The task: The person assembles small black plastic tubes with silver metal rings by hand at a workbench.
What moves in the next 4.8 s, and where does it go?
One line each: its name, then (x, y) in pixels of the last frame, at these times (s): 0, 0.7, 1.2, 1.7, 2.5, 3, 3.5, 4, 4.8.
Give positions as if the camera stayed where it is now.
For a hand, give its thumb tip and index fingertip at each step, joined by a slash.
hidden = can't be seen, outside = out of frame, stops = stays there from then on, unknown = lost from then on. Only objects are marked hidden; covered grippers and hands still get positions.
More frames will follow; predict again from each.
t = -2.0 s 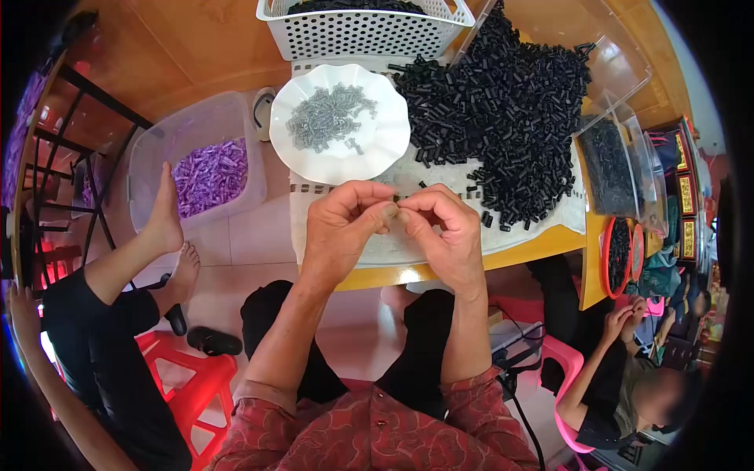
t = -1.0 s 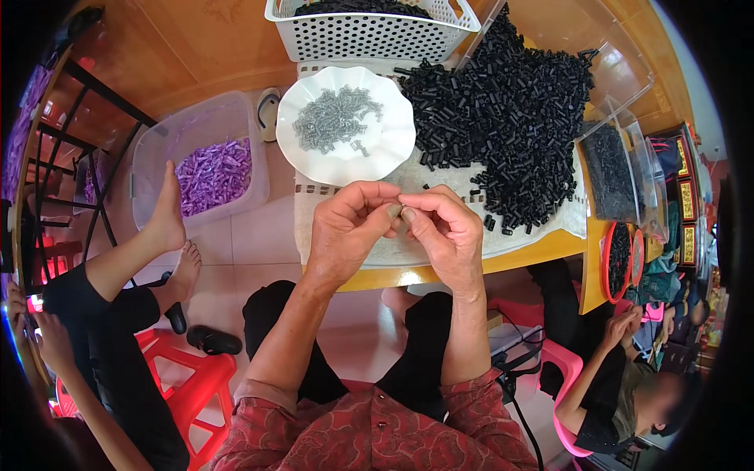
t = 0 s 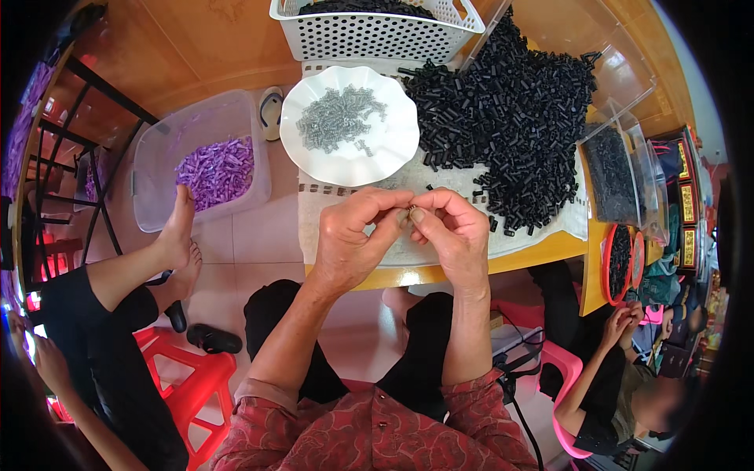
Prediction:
left hand: (398, 215)/(406, 195) (391, 209)/(398, 192) (396, 210)/(402, 193) (399, 216)/(407, 200) (400, 218)/(408, 203) (395, 206)/(399, 187) (406, 218)/(413, 205) (409, 231)/(406, 221) (402, 223)/(402, 213)

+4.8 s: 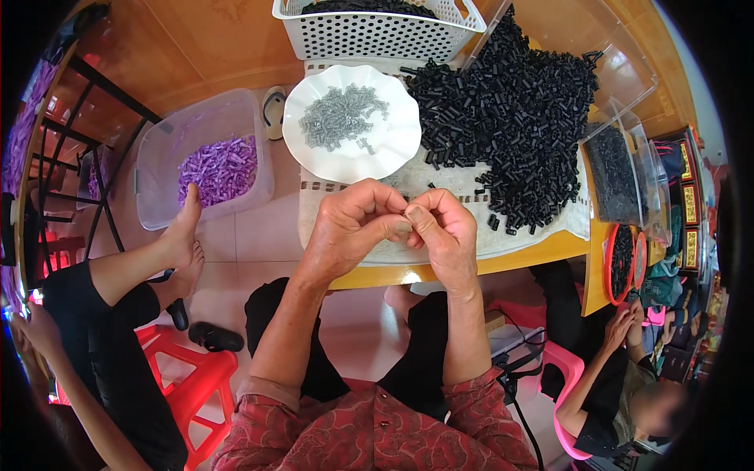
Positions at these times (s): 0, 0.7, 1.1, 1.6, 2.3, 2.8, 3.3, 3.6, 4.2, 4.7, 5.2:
black plastic tube: hidden (406, 214) (406, 214) (406, 214) (406, 214) (406, 214) (406, 214) (405, 214) (395, 193) (392, 189) (399, 196)
small silver metal spring: hidden hidden hidden hidden hidden (432, 185) (431, 190) (429, 190) (420, 196) (409, 202) hidden
left hand: (402, 220)/(403, 210) (352, 191)/(352, 184) (360, 194)/(360, 187) (362, 194)/(361, 186) (362, 197)/(362, 188) (398, 222)/(402, 210) (402, 223)/(404, 217) (400, 218)/(409, 208) (392, 201)/(405, 180) (382, 190)/(393, 179) (388, 195)/(398, 184)
right hand: (412, 206)/(412, 213) (439, 219)/(440, 218) (424, 207)/(426, 196) (415, 205)/(406, 191) (395, 214)/(392, 204) (436, 193)/(439, 187) (433, 199)/(436, 181) (432, 199)/(435, 187) (425, 204)/(427, 194) (417, 208)/(420, 198) (409, 207)/(415, 199)

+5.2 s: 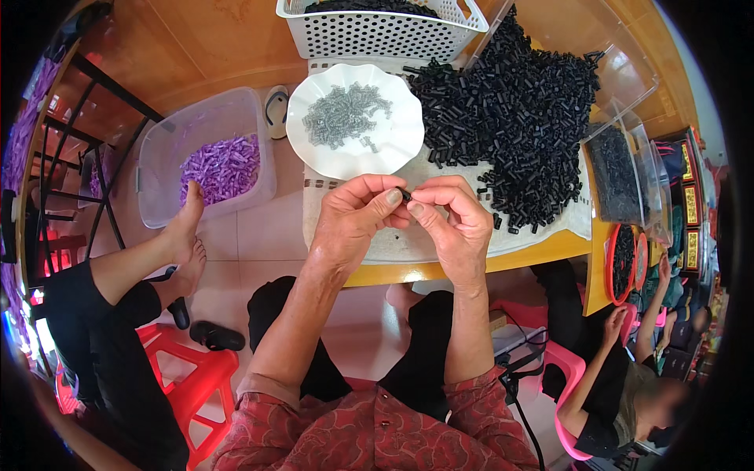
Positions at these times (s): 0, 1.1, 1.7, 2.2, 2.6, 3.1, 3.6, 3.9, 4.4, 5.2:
black plastic tube: (403, 194) (386, 180) (383, 178) (385, 180) (387, 180) (375, 176) (374, 177) (373, 179) (379, 180) (395, 188)
small black plastic pin: (430, 182) (430, 182) (430, 182) (433, 180) (434, 181) (414, 181) stops
left hand: (392, 193)/(402, 182) (372, 178)/(388, 171) (368, 177)/(385, 166) (370, 178)/(387, 169) (371, 179)/(389, 168) (360, 173)/(378, 163) (359, 179)/(374, 166) (361, 178)/(374, 167) (365, 179)/(381, 167) (381, 186)/(400, 176)
right hand: (413, 205)/(419, 197) (455, 185)/(459, 176) (439, 188)/(446, 178) (432, 189)/(432, 176) (432, 190)/(432, 172) (442, 182)/(447, 172) (499, 182)/(502, 173) (509, 182)/(513, 175) (487, 193)/(488, 186) (435, 199)/(434, 179)

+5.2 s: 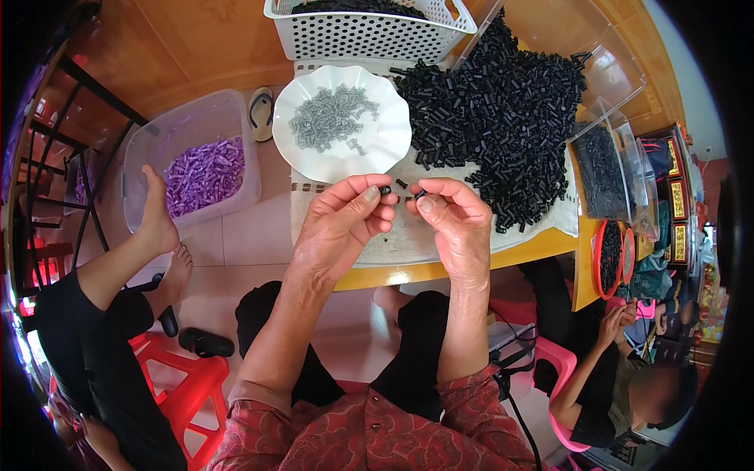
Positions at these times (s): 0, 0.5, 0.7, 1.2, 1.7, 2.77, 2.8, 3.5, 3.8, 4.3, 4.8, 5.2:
black plastic tube: (384, 191) (387, 192) (387, 192) (391, 197) (395, 198) (394, 202) (394, 202) (396, 209) (393, 209) (397, 208) (399, 214) (403, 202)
small black plastic pin: (419, 194) (414, 196) (412, 195) (404, 200) (402, 200) hidden hidden hidden hidden hidden hidden hidden
left hand: (370, 189)/(388, 178) (371, 190)/(389, 180) (372, 191)/(390, 180) (376, 193)/(393, 184) (381, 195)/(395, 186) (385, 204)/(397, 194) (385, 204)/(397, 194) (385, 208)/(399, 201) (382, 203)/(392, 185) (392, 216)/(398, 181) (397, 236)/(400, 192) (398, 218)/(402, 180)
right hand: (424, 201)/(422, 181) (415, 207)/(418, 187) (414, 206)/(416, 189) (408, 212)/(410, 198) (408, 208)/(410, 199) (406, 211)/(411, 202) (405, 212)/(411, 203) (406, 216)/(413, 208) (398, 223)/(406, 202) (390, 228)/(402, 195) (392, 228)/(410, 202) (397, 218)/(411, 191)

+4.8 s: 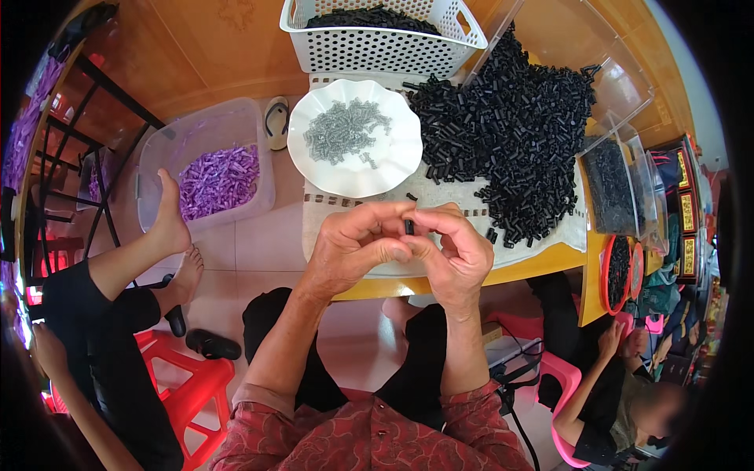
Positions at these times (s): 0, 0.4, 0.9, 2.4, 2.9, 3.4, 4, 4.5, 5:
black plastic tube: (409, 227) (413, 215) (435, 223) stops
small black plastic pin: (411, 197) (411, 197) (411, 197) (411, 196) (471, 191) (442, 204) (444, 194) stops
left hand: (405, 249)/(410, 206) (407, 230)/(412, 193) (378, 175)/(385, 161) (380, 193)/(385, 184) (426, 233)/(430, 221) (394, 221)/(398, 214) (363, 210)/(369, 203) (365, 214)/(372, 205) (389, 221)/(393, 214)
right hand: (401, 240)/(419, 215) (406, 231)/(420, 205) (456, 201)/(462, 191) (417, 204)/(420, 195) (466, 197)/(470, 191) (447, 212)/(447, 202) (450, 206)/(451, 197) (398, 207)/(404, 200) (433, 198)/(436, 197)

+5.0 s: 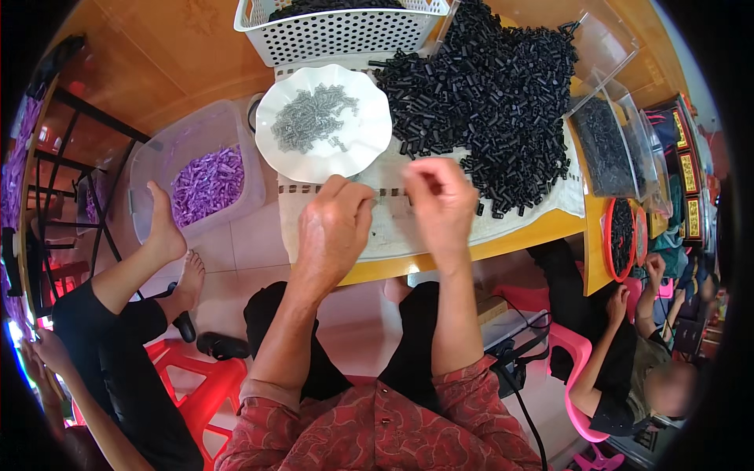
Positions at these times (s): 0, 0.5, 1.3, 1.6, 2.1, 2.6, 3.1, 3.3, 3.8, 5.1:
black plastic tube: (414, 200) (414, 200) (405, 199) (409, 184) (402, 182) (404, 187) (409, 206) (413, 208) (400, 188) (389, 177)
small silver metal spring: hidden hidden hidden (456, 171) (415, 183) hidden hidden hidden hidden hidden
left hand: (366, 203)/(369, 196) (405, 201)/(408, 194) (411, 203)/(403, 196) (410, 194)/(410, 180) (403, 194)/(403, 175) (402, 198)/(404, 177) (408, 216)/(411, 192) (409, 218)/(412, 191) (396, 198)/(400, 180) (383, 183)/(391, 164)
right hand: (410, 174)/(413, 173) (479, 165)/(480, 161) (489, 169)/(493, 164) (464, 173)/(466, 166) (422, 187)/(424, 179) (417, 190)/(419, 184) (418, 213)/(425, 203) (423, 210)/(428, 200) (431, 189)/(436, 181) (419, 187)/(421, 170)

